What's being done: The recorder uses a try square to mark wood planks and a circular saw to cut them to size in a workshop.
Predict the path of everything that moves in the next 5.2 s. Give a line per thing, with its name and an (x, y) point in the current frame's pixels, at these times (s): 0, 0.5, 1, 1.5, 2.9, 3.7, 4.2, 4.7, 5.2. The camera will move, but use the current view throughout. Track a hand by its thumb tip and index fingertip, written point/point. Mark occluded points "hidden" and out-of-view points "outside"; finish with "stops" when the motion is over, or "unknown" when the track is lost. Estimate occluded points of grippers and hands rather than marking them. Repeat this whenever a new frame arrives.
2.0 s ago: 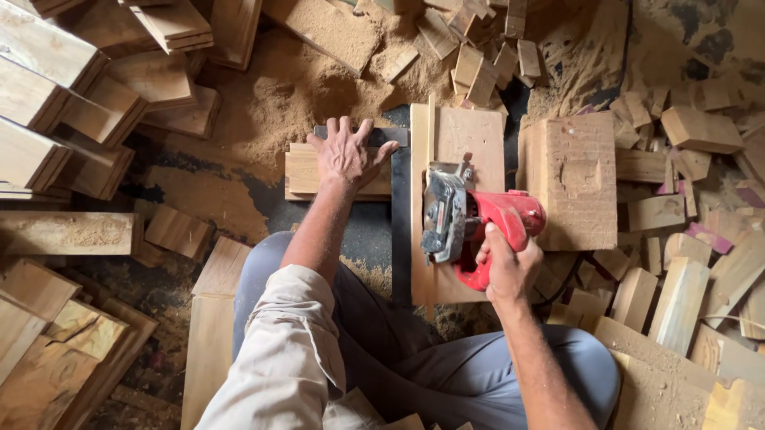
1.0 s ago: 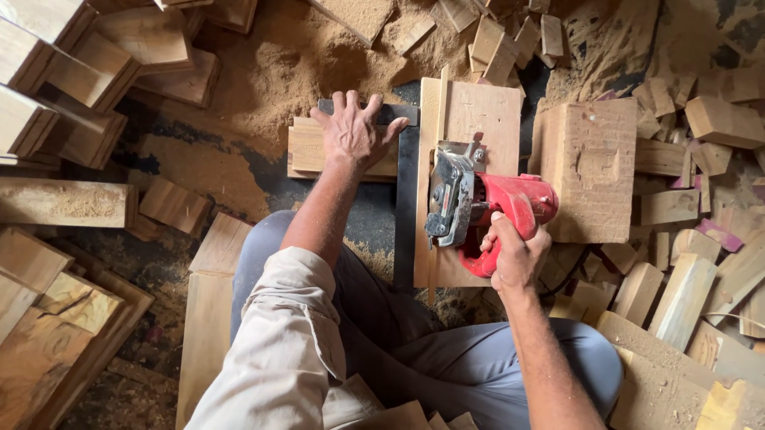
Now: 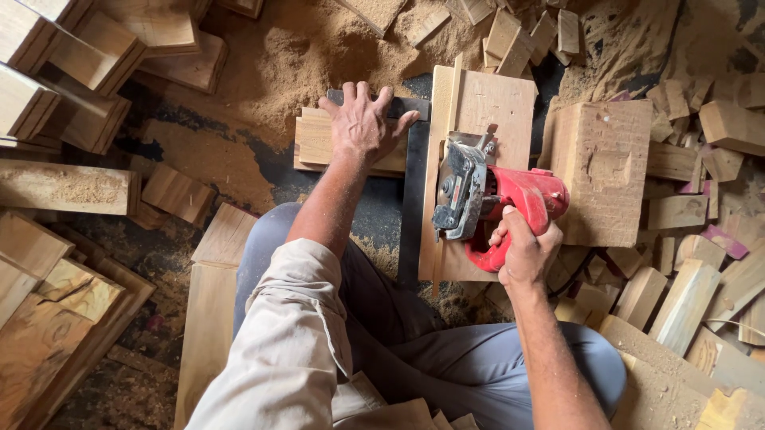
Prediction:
red circular saw with wooden base: (491, 192) (492, 179) (489, 163) (489, 145) (630, 176) (625, 149) stops
black metal try square: (414, 168) (414, 168) (414, 168) (414, 168) (414, 168) (414, 168) (414, 168) (421, 159) (532, 134)
left hand: (415, 115)/(384, 96) (413, 114)/(383, 96) (411, 110)/(381, 93) (409, 106)/(379, 91) (411, 106)/(380, 87) (415, 107)/(385, 83) (411, 102)/(380, 77) (416, 112)/(391, 84) (373, 160)/(383, 126)
right hand: (509, 208)/(506, 207) (510, 194)/(508, 191) (510, 176)/(508, 176) (509, 157)/(506, 156) (669, 172)/(674, 162) (673, 153)/(710, 149) (458, 143)/(480, 74) (399, 219)/(409, 216) (470, 192)/(480, 189)

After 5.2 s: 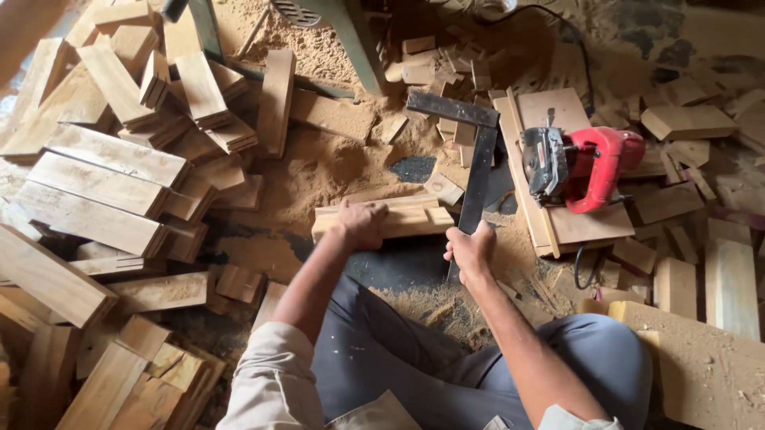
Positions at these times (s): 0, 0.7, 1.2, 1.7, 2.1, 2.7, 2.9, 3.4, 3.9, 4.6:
red circular saw with wooden base: (569, 167) (569, 167) (569, 167) (582, 172) (541, 203) (469, 236) (467, 233) (466, 231) (465, 228) (460, 217)
black metal try square: (479, 173) (420, 216) (407, 227) stops
short wooden plank with slotted ends: (382, 221) (397, 207) (380, 214) stops
left hand: (379, 230)/(382, 204) (385, 207)/(376, 178) (394, 196)/(377, 178) (392, 198)/(373, 182) (391, 196)/(372, 181) stops
right hand: (452, 230)/(461, 226) (423, 269)/(431, 268) (531, 201)/(550, 184) (607, 151)/(612, 140) (553, 196)/(563, 185) (480, 238)/(482, 238) (475, 236)/(477, 235) (477, 234)/(477, 234) (478, 231)/(478, 231) (474, 219)/(474, 219)

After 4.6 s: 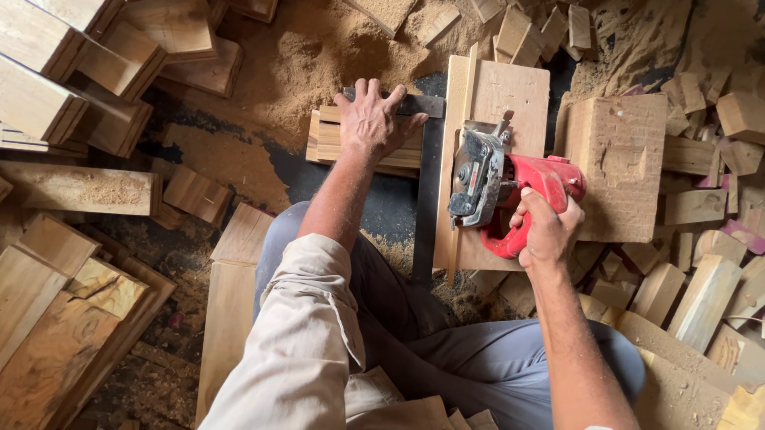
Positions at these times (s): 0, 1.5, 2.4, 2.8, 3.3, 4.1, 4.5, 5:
red circular saw with wooden base: (506, 178) (506, 123) (628, 177) (643, 153) (651, 160) stops
black metal try square: (429, 165) (429, 165) (429, 165) (429, 165) (429, 165) (447, 158) (529, 118) (451, 154)
short wooden plank with slotted ends: (394, 140) (394, 140) (394, 140) (394, 140) (394, 140) (403, 134) (376, 131) (384, 137)
left hand: (426, 118)/(400, 91) (421, 114)/(395, 89) (421, 117)/(400, 87) (424, 116)/(401, 83) (421, 116)/(398, 84) (426, 125)/(412, 78) (403, 153)/(371, 129) (420, 178)/(403, 126)
right hand: (529, 190)/(527, 189) (531, 124)/(530, 116) (674, 177)/(684, 159) (687, 142)/(693, 133) (474, 176)/(468, 109) (434, 206)/(442, 203) (484, 184)/(493, 179) (436, 213)/(444, 212)

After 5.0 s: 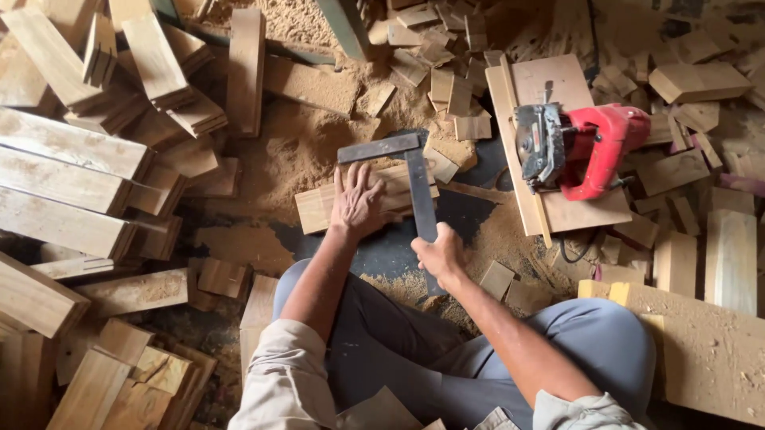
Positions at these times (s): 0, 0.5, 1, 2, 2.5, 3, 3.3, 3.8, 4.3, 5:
red circular saw with wooden base: (567, 146) (567, 146) (567, 160) (452, 226) (449, 225) (447, 221) (446, 220) stops
black metal try square: (420, 191) (398, 220) stops
left hand: (399, 218)/(374, 181) (384, 175)/(368, 159) (386, 180)/(352, 174) (374, 173)/(354, 177) stops
right hand: (419, 242)/(426, 240) (437, 225)/(449, 219) (587, 151)/(589, 144) (472, 239)/(471, 243) (470, 236)/(470, 240) (468, 233)/(469, 234) (468, 231)/(469, 234) (467, 230)/(466, 232) (467, 229)/(467, 233) (464, 224)/(464, 228)

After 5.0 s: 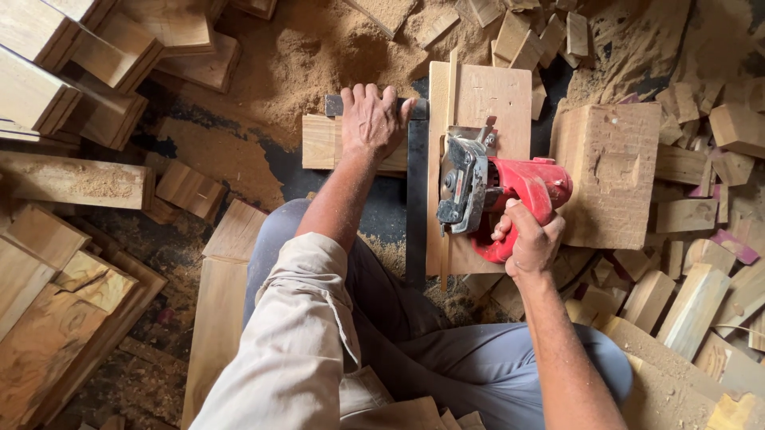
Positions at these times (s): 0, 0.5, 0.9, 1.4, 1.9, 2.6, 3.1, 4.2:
red circular saw with wooden base: (491, 183) (489, 168) (490, 156) (487, 142) (486, 124) (485, 87) (580, 115) (635, 148)
right hand: (512, 201)/(510, 204) (513, 184)/(509, 185) (512, 172)/(510, 173) (510, 153)/(509, 155) (510, 133)/(510, 139) (512, 86)/(512, 97) (621, 112)/(618, 114) (608, 173)/(654, 144)

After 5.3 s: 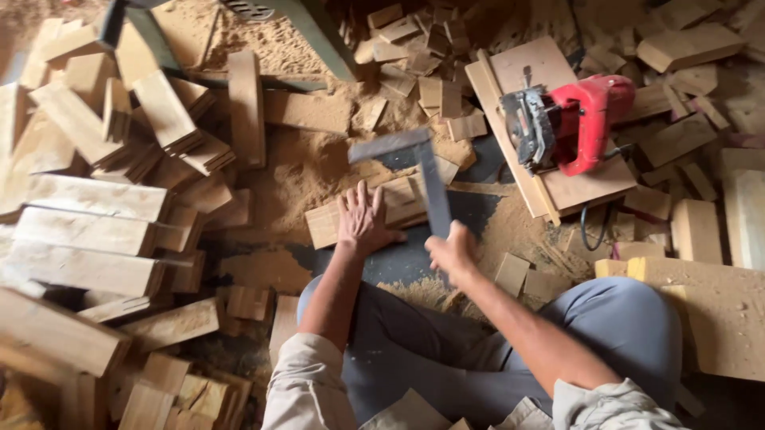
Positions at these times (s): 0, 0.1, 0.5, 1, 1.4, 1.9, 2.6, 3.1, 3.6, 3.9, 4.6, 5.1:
red circular saw with wooden base: (557, 129) (557, 129) (557, 129) (557, 129) (557, 129) (539, 137) (446, 224) (442, 219) (440, 215) (437, 212) (432, 202) (424, 190)
black metal try square: (433, 185) (448, 164) (438, 154) (394, 215) (390, 221) stops
short wooden plank with slotted ends: (379, 204) (374, 213) (359, 197) (369, 211) (361, 213) stops
left hand: (387, 222)/(375, 186) (382, 229)/(374, 190) (358, 205)/(357, 192) (372, 178)/(356, 165) (369, 181)/(351, 172) (365, 183)/(345, 181) (362, 178)/(346, 183) (362, 178)/(347, 184) stops
right hand: (433, 244)/(440, 241) (439, 231)/(446, 227) (434, 231)/(440, 224) (404, 274)/(413, 266) (584, 136)/(606, 120) (548, 125)/(557, 113) (459, 231)/(461, 225) (457, 224)/(458, 223) (454, 221)/(454, 220) (452, 219)/(452, 217) (447, 205)/(445, 203) (439, 190)/(439, 190)

